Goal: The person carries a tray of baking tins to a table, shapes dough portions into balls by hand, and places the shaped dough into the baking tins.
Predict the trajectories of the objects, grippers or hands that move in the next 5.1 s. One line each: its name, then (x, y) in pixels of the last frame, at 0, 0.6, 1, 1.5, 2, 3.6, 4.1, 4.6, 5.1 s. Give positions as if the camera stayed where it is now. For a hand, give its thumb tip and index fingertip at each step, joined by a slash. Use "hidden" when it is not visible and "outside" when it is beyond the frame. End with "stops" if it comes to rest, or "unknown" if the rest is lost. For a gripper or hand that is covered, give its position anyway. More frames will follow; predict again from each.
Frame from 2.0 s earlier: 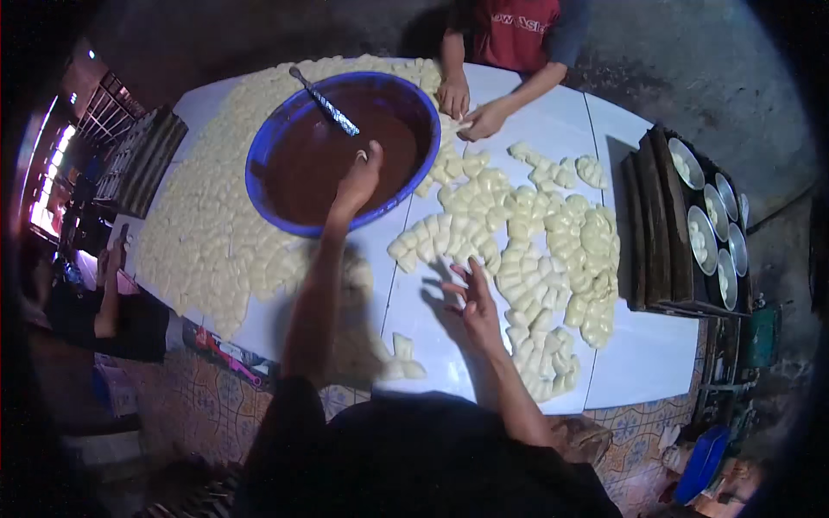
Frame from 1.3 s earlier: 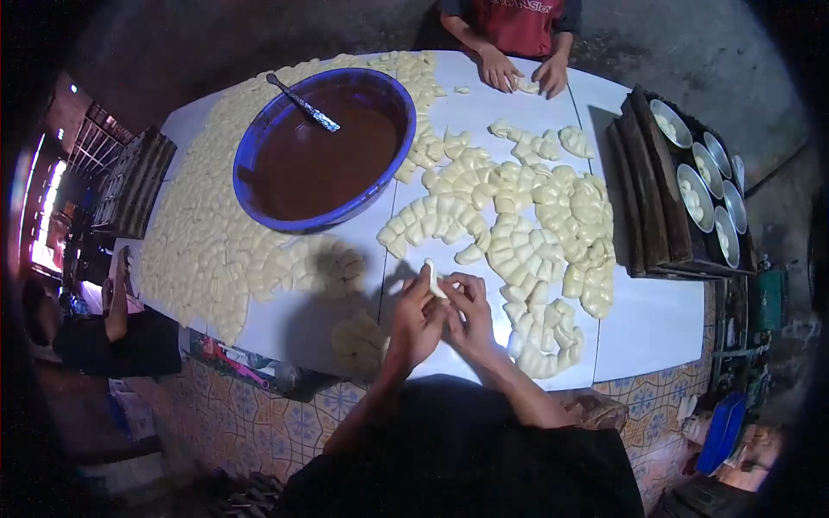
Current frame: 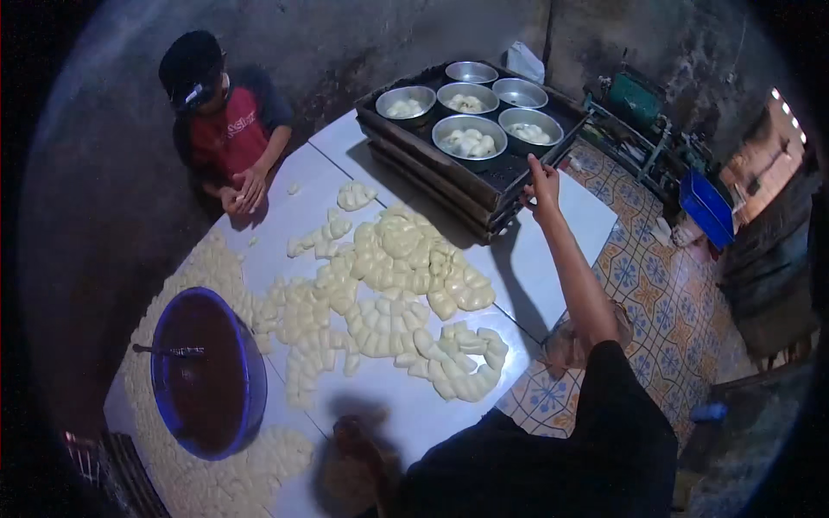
black baking tray with round tins: (471, 119) (519, 150) (614, 242) (598, 265) (575, 245) (572, 230) stops
pale dough portion: hidden hidden hidden hidden hidden (371, 435) (240, 375) (327, 385) (371, 412)
left hand: (343, 423)/(335, 419) (396, 376)/(395, 365) (541, 264)/(517, 255) (553, 317)/(537, 294) (402, 394)/(412, 377) (365, 442)/(359, 433) (215, 377)/(245, 371) (306, 396)/(301, 379) (370, 421)/(368, 411)
right hand: (534, 164)/(539, 168) (572, 211)/(587, 202) (659, 329)/(661, 321) (645, 337)/(646, 337) (622, 324)/(623, 316) (358, 436)/(342, 426) (343, 390)/(329, 347) (339, 383)/(331, 386) (378, 410)/(365, 403)

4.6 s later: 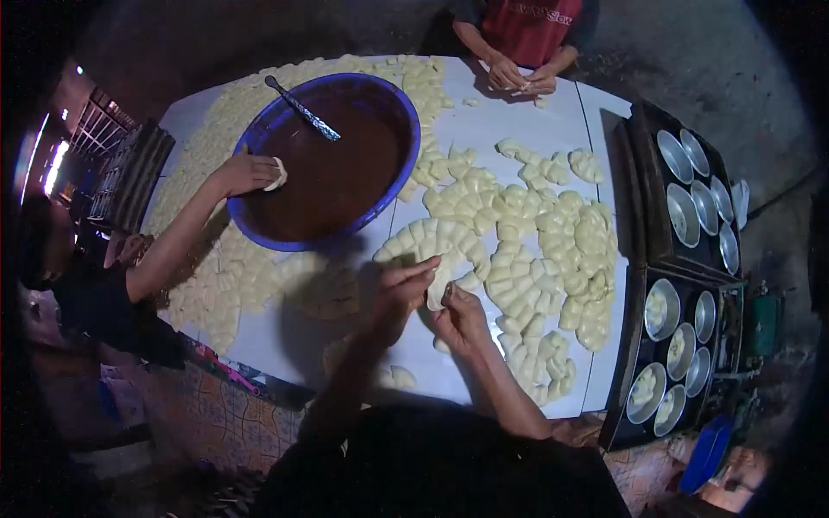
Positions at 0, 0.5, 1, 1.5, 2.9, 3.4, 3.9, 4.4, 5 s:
pale dough portion: (442, 280) (458, 338) (447, 372) (439, 332) hidden hidden hidden hidden hidden
pale dough portion: hidden hidden hidden hidden (357, 172) (436, 293) (449, 336) (450, 360) (449, 333)
left hand: (422, 274)/(426, 254) (449, 344)/(453, 333) (447, 371)/(442, 348) (363, 370)/(358, 359) (359, 162)/(365, 188) (398, 258)/(432, 268) (444, 339)/(446, 330) (445, 362)/(438, 322) (354, 368)/(327, 350)
right hand: (450, 288)/(437, 281) (466, 342)/(464, 328) (451, 365)/(442, 351) (444, 353)/(433, 332) (444, 335)/(470, 274) (452, 294)/(438, 288) (457, 341)/(456, 324) (451, 351)/(442, 326) (429, 329)/(419, 313)

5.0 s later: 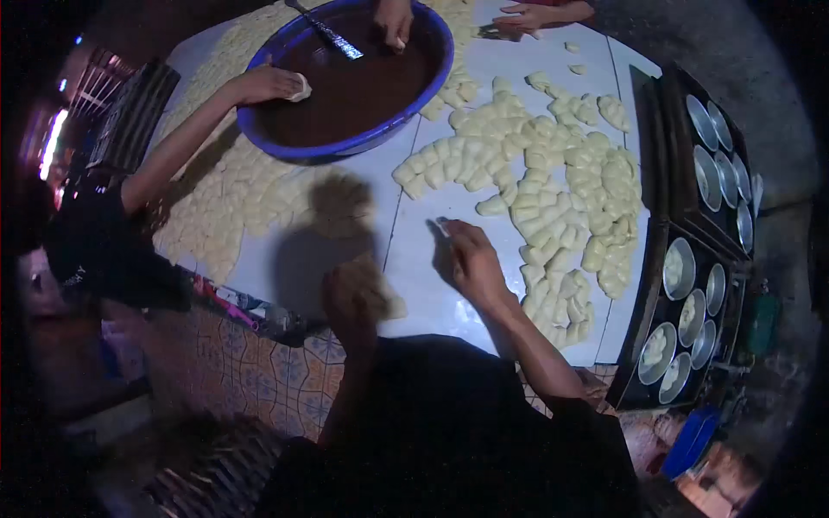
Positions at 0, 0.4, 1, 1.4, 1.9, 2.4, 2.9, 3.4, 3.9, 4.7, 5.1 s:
pale dough portion: (477, 256) (477, 238) stops
pale dough portion: hidden (402, 261) (481, 270) (471, 259) (498, 240) (400, 113) (471, 228) (488, 268) (486, 285) (489, 264) (489, 264)
pale dough portion: hidden hidden hidden hidden hidden hidden hidden hidden hidden (390, 280) (442, 250)
left hand: (366, 291)/(337, 271) (388, 287)/(353, 260) (471, 276)/(467, 266) (458, 264)/(458, 242) (398, 215)/(490, 206) (395, 70)/(391, 82) (466, 236)/(440, 188) (480, 282)/(480, 243) (484, 282)/(480, 272) (390, 299)/(359, 273) (399, 307)/(368, 266)
right hand: (453, 250)/(443, 232) (405, 263)/(405, 253) (491, 251)/(479, 236) (470, 260)/(473, 236) (482, 266)/(480, 202) (489, 229)/(494, 195) (485, 231)/(480, 224) (497, 277)/(494, 263) (493, 286)/(496, 269) (426, 279)/(424, 256) (432, 276)/(434, 242)

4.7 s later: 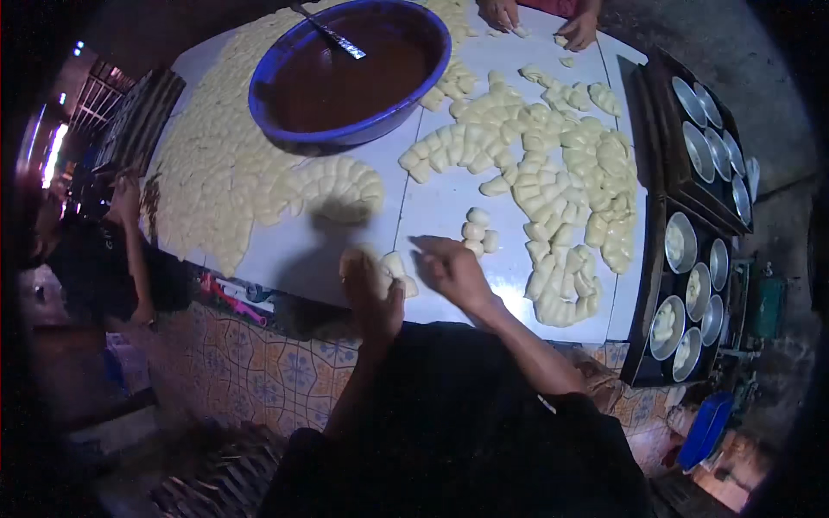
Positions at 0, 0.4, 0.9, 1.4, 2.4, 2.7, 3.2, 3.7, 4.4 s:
pale dough portion: (394, 265) (442, 222) (487, 237) (377, 87) (479, 240) (482, 261) (491, 220) (496, 219) hidden
pale dough portion: hidden hidden hidden hidden hidden hidden hidden (383, 285) (463, 244)
left hand: (394, 285)/(363, 260) (404, 289)/(371, 248) (470, 247)/(475, 238) (370, 67)/(381, 91) (471, 247)/(475, 231) (480, 256)/(473, 250) (442, 240)/(438, 224) (361, 290)/(358, 273) (453, 235)/(470, 225)
right hand: (429, 259)/(425, 238) (435, 246)/(434, 214) (480, 239)/(473, 215) (478, 211)/(476, 168) (488, 240)/(488, 224) (485, 260)/(484, 243) (502, 232)/(506, 210) (411, 298)/(398, 288) (473, 268)/(478, 229)

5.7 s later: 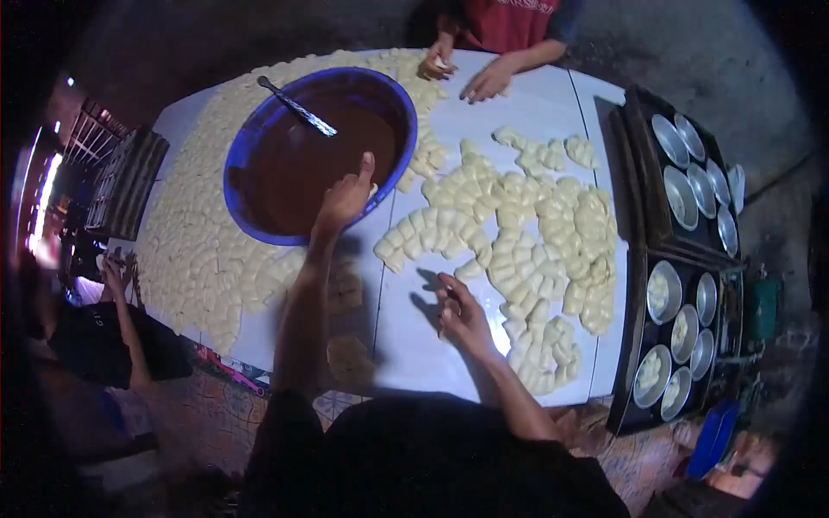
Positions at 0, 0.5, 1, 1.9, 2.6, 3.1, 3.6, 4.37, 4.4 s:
pale dough portion: (370, 190) (429, 322) (449, 364) (450, 316) (666, 364) (715, 366) (711, 343) hidden hidden
cluster of dough balls: (453, 323) (453, 323) (453, 323) (446, 318) (647, 355) (711, 366) (695, 352) stops
left hand: (364, 162)/(356, 193) (430, 333)/(423, 301) (444, 346)/(441, 345) (421, 303)/(422, 294) (473, 326)/(481, 315) (537, 413)/(545, 412) (498, 369)/(502, 363) (349, 379)/(339, 358) (353, 375)/(342, 353)
right hand: (435, 314)/(438, 276) (442, 330)/(445, 308) (452, 351)/(449, 334) (452, 336)/(439, 297) (645, 359)/(651, 347) (720, 350)/(703, 346) (648, 351)/(650, 343) (365, 372)/(364, 360) (361, 369)/(360, 358)

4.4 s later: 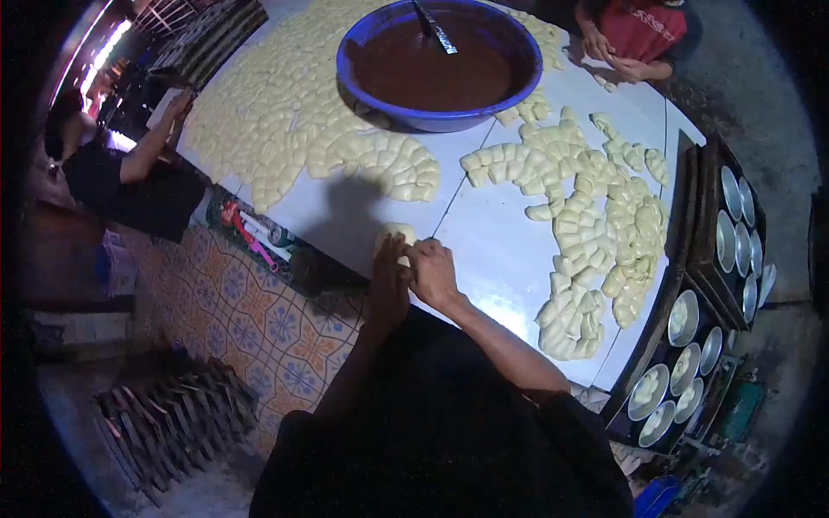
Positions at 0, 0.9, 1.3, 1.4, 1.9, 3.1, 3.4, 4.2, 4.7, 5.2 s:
pale dough portion: (404, 254) (515, 266) (489, 108) (493, 123) (512, 202) (486, 256) stops
pale dough portion: hidden hidden hidden hidden hidden hidden (403, 241) (510, 260) (507, 250) hidden
left hand: (398, 269)/(397, 243) (501, 250)/(509, 251) (469, 75)/(488, 94) (474, 64)/(468, 91) (506, 174)/(516, 175) (410, 251)/(400, 231) (404, 260)/(390, 234) (502, 258)/(501, 239) (482, 230)/(504, 231) (479, 78)/(462, 104)
right hand: (406, 269)/(410, 257) (506, 258)/(503, 229) (523, 238)/(535, 196) (514, 234)/(529, 198) (528, 215)/(517, 208) (488, 269)/(485, 249) (425, 247)/(410, 222) (513, 263)/(519, 246) (492, 249)/(496, 213) (509, 210)/(533, 184)

